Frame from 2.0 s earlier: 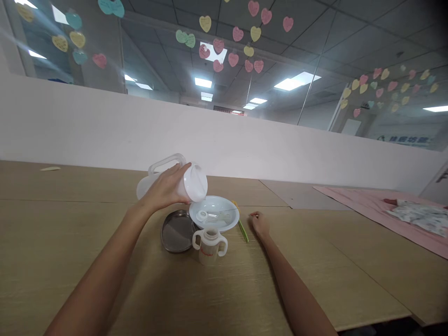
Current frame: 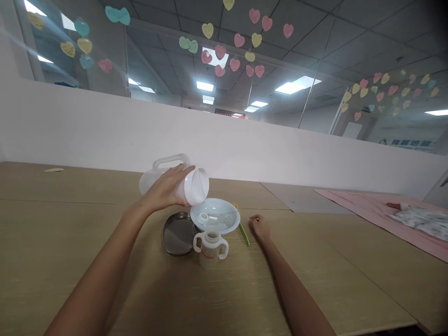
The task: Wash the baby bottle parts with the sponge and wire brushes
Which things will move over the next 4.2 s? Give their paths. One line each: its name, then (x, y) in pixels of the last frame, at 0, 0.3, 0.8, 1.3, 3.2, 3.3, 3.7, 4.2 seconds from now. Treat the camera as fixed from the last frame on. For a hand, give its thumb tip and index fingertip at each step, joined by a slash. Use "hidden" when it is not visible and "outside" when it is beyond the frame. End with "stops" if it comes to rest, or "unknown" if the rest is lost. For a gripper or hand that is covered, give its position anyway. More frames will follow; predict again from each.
translucent plastic pitcher with white lid: (173, 186) (173, 184) (180, 199) (182, 199) hidden hidden (149, 197) (149, 198)
left hand: (192, 204)/(194, 168) (183, 197)/(179, 158) (193, 223)/(207, 179) (195, 221)/(208, 180) unknown

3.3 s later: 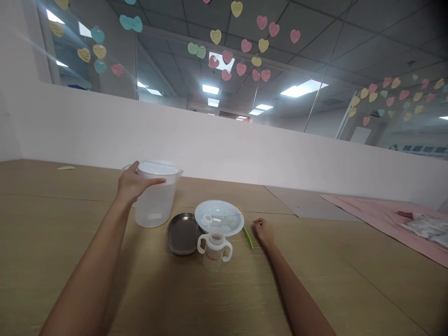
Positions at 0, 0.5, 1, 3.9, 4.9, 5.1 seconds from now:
yellow sponge brush with green handle: (245, 229) (245, 229) (245, 229) (245, 224) (237, 196) (239, 199)
right hand: (258, 223)/(255, 223) (258, 224)/(255, 223) (258, 224)/(255, 223) (245, 228)/(246, 231) (245, 210)/(243, 210) (246, 213)/(244, 212)

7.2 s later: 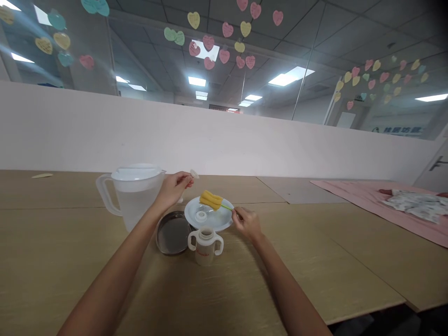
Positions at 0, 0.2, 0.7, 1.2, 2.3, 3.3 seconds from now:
yellow sponge brush with green handle: (221, 204) (223, 202) (224, 200) (226, 199) (228, 197) (227, 203)
clear straw with white weighted end: (187, 186) (174, 206) (164, 232) hidden hidden (165, 231)
clear plastic bottle cap: hidden hidden hidden hidden (203, 193) (218, 197)
left hand: (192, 178)/(194, 181) (180, 195)/(182, 194) (170, 226)/(172, 227) (202, 209)/(202, 213) (209, 201)/(205, 184) (214, 201)/(222, 192)

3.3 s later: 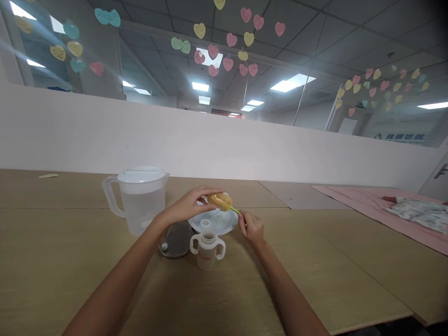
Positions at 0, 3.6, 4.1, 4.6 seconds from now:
yellow sponge brush with green handle: (230, 206) (228, 200) (228, 199) (233, 197)
clear plastic bottle cap: (221, 201) (184, 223) stops

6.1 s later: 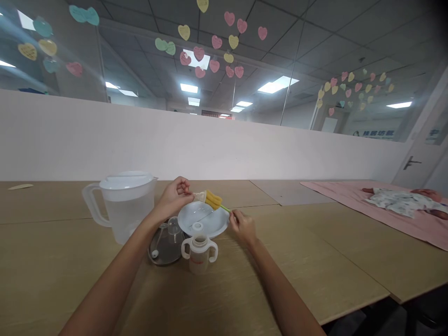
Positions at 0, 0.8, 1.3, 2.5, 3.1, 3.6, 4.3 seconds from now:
clear silicone nipple: (200, 196) (168, 248) hidden (168, 247) (168, 247) (168, 247) hidden
white bottle collar ring: (197, 227) (197, 227) (197, 229) (185, 199) (169, 238) (170, 238) (170, 245)
left hand: (194, 198)/(190, 190) (169, 238)/(174, 232) (201, 230)/(199, 232) (187, 201)/(184, 201) (166, 237)/(176, 231) (166, 241)/(177, 232) (169, 243)/(177, 231)

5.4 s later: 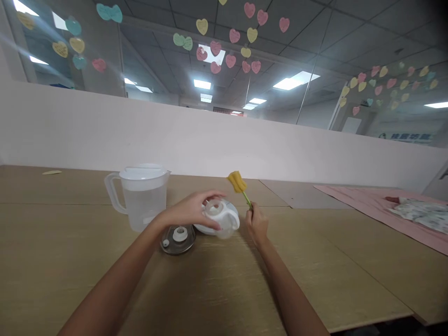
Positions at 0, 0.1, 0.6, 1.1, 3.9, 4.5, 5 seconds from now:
baby bottle with two white handles: (221, 218) (218, 208) (201, 191) (194, 199) (215, 246) stops
yellow sponge brush with green handle: (243, 191) (247, 188) (240, 184) (224, 202) (244, 230) hidden hidden
clear straw with white weighted end: (168, 236) (168, 236) (168, 236) (168, 236) (168, 236) (166, 235) (173, 217)
thin wire brush: (210, 214) (210, 214) (210, 214) (210, 214) (210, 214) (206, 215) (221, 212)
left hand: (222, 228)/(227, 198) (222, 214)/(222, 186) (211, 198)/(205, 180) (202, 204)/(210, 194) unknown
right hand: (252, 211)/(248, 203) (252, 209)/(250, 200) (252, 201)/(250, 205) (241, 208)/(239, 207) (234, 201)/(234, 204) (213, 214)/(212, 209) (221, 200)/(215, 200)

